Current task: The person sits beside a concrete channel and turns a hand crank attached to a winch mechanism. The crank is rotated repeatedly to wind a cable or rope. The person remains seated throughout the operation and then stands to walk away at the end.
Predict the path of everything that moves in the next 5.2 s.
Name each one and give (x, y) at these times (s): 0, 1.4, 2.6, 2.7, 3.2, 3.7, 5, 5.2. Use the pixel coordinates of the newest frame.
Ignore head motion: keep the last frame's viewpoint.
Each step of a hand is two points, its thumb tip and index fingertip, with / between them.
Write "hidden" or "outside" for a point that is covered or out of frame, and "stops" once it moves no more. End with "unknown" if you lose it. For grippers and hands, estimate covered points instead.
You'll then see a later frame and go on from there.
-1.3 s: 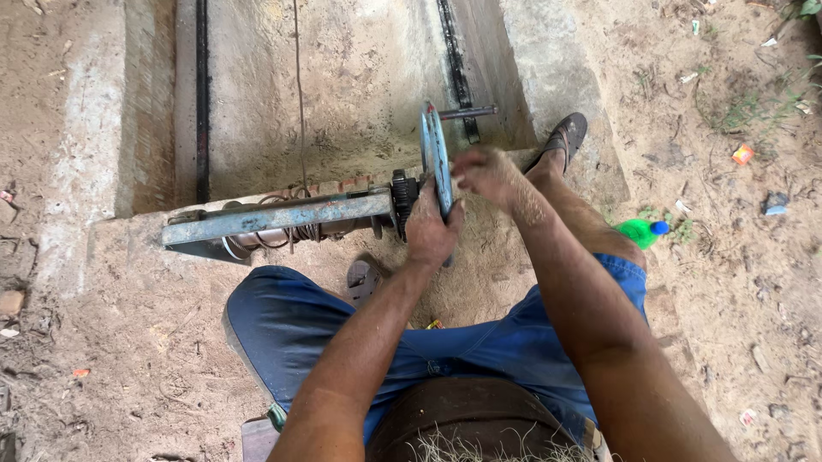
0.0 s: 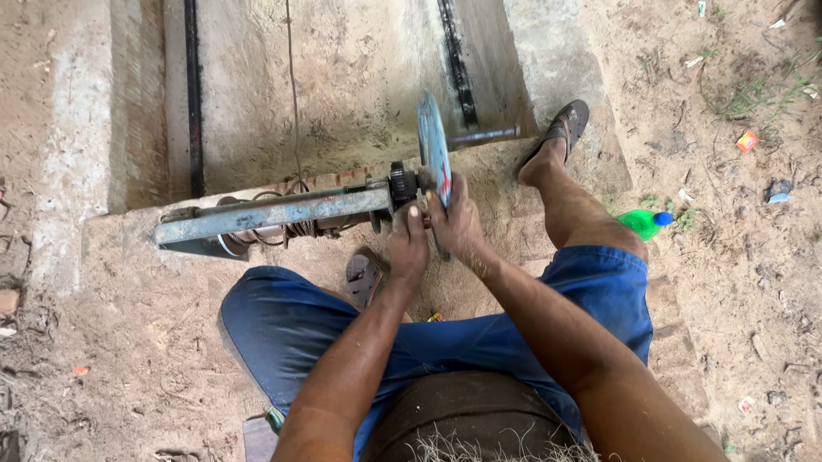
left hand: (413, 207)/(416, 200) (456, 165)/(437, 154) (459, 231)/(437, 206) (459, 235)/(439, 210) (459, 249)/(441, 226) (438, 261)/(449, 245) (445, 136)/(423, 134) (450, 161)/(418, 148)
right hand: (436, 193)/(450, 178) (436, 262)/(447, 254) (414, 140)/(431, 140) (413, 137)/(425, 135) (428, 161)/(432, 146) (438, 196)/(439, 169) (435, 260)/(447, 231) (450, 264)/(453, 253)

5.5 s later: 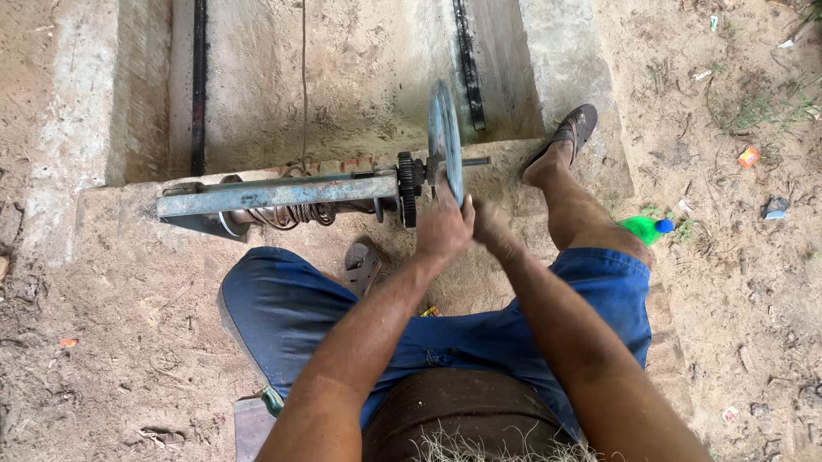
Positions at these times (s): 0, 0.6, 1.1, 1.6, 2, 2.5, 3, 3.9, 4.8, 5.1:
left hand: (469, 195)/(440, 167) (467, 241)/(439, 208) (457, 256)/(443, 226) (426, 216)/(430, 218) (434, 135)/(430, 137) (460, 118)/(446, 137) (463, 148)/(434, 136) (467, 207)/(441, 179) (445, 247)/(453, 227) (423, 176)/(427, 169)
right hand: (462, 211)/(466, 213) (433, 105)/(443, 113) (441, 144)/(450, 134) (445, 187)/(465, 158) (444, 209)/(466, 179) (442, 219)/(456, 191) (436, 237)/(431, 233) (486, 185)/(481, 186) (438, 201)/(472, 187) (447, 243)/(469, 204)

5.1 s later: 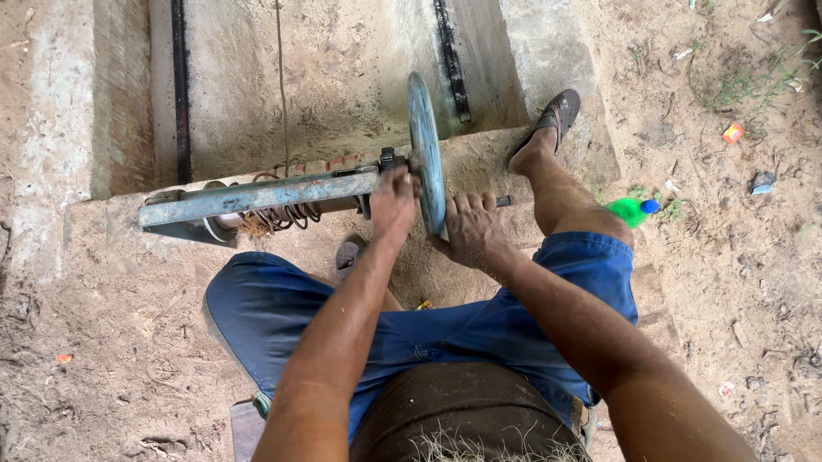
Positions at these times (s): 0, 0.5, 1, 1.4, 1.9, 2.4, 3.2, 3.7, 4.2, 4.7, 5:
left hand: (405, 175)/(409, 167) (433, 96)/(423, 114) (443, 134)/(412, 130) (443, 202)/(422, 180) (449, 245)/(437, 225) (443, 251)/(444, 234) (399, 163)/(401, 155) (432, 96)/(409, 106) (440, 119)/(424, 124) (442, 148)/(414, 129) (448, 178)/(419, 152)
right hand: (432, 240)/(452, 200) (447, 274)/(445, 220) (449, 255)/(430, 224) (439, 189)/(440, 179) (402, 108)/(419, 100) (411, 128)/(419, 119) (423, 182)/(438, 158) (423, 203)/(428, 196) (432, 204)/(419, 206) (467, 171)/(431, 191) (461, 121)/(441, 141)

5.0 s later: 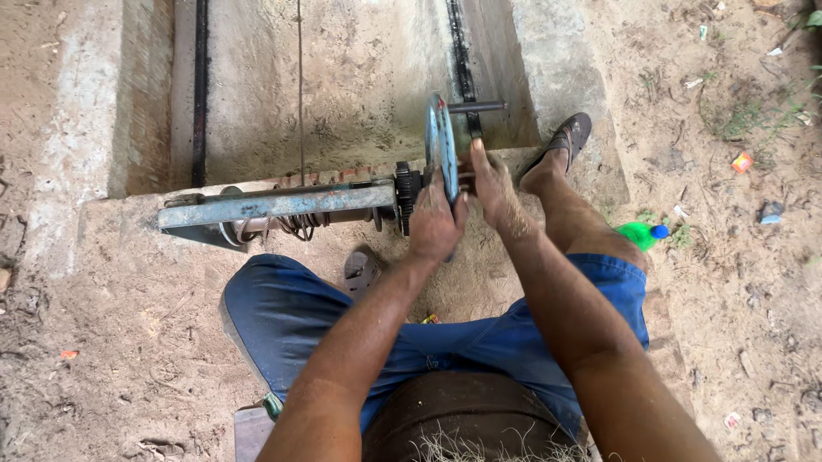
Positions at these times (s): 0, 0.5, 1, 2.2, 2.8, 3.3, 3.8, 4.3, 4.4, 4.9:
left hand: (464, 195)/(436, 169) (464, 225)/(442, 196) (455, 230)/(447, 208) (452, 115)/(429, 128) (460, 150)/(438, 145) (463, 187)/(435, 162) (467, 227)/(439, 200) (464, 237)/(442, 208) (465, 237)/(445, 209) (457, 253)/(446, 236)
right hand: (480, 140)/(458, 158) (427, 121)/(430, 134) (434, 144)/(445, 130) (439, 227)/(444, 219) (441, 250)/(443, 246) (447, 268)/(451, 263) (462, 186)/(455, 185) (432, 131)/(439, 132) (430, 133)/(439, 128) (436, 167)/(449, 153)

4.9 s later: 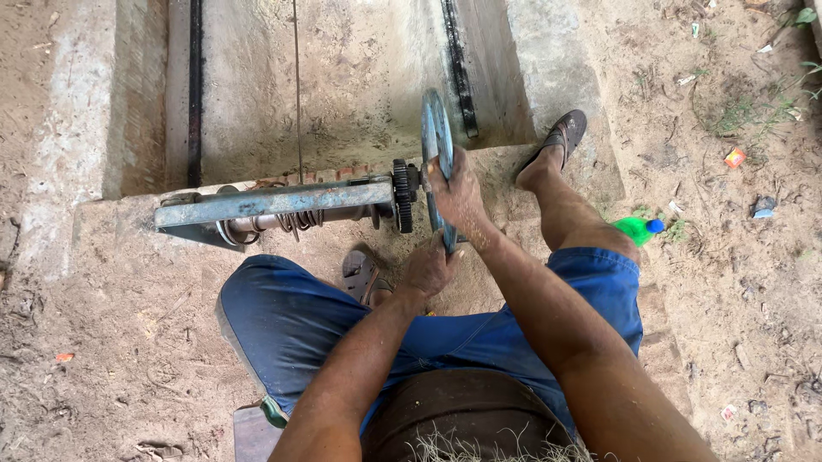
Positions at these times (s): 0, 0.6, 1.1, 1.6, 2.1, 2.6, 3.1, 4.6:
left hand: (456, 253)/(445, 235) (416, 188)/(420, 184) (449, 116)/(432, 123) (455, 158)/(442, 163) (461, 207)/(434, 183) (464, 225)/(444, 204) (463, 238)/(446, 220) (454, 126)/(435, 130)
right hand: (434, 167)/(447, 152) (436, 206)/(451, 176) (431, 222)/(453, 187) (482, 185)/(449, 197) (464, 127)/(458, 138) (426, 111)/(435, 114) (425, 135)/(441, 129) (433, 191)/(444, 177)

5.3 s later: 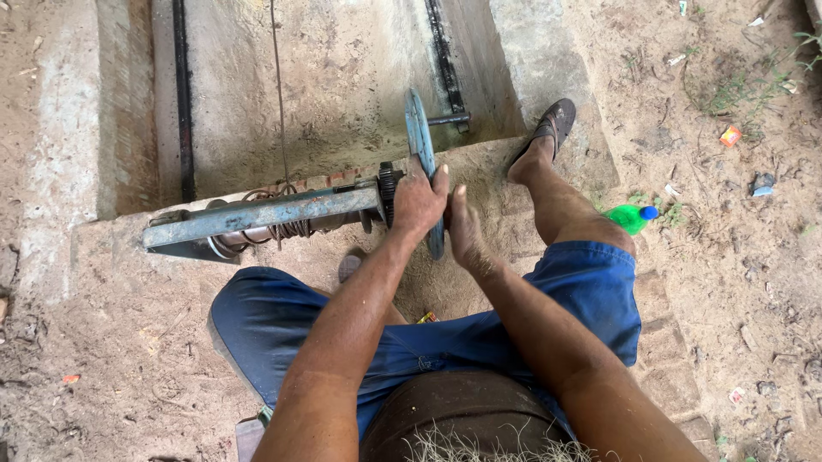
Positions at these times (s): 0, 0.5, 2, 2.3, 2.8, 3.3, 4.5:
blue metal crank wheel with handle: (425, 173) (424, 172) (426, 174) (427, 169) (425, 164) (430, 177) (404, 171)
left hand: (440, 170)/(422, 164) (449, 214)/(422, 193) (441, 259)/(439, 257) (400, 197)/(407, 191) (428, 111)/(415, 131) (444, 123)/(433, 139) (426, 222)/(417, 204)
right hand: (463, 188)/(434, 208) (438, 129)/(433, 151) (421, 170)/(436, 149) (427, 186)/(441, 162) (426, 215)/(437, 190) (448, 212)/(435, 211) (395, 123)/(403, 128)

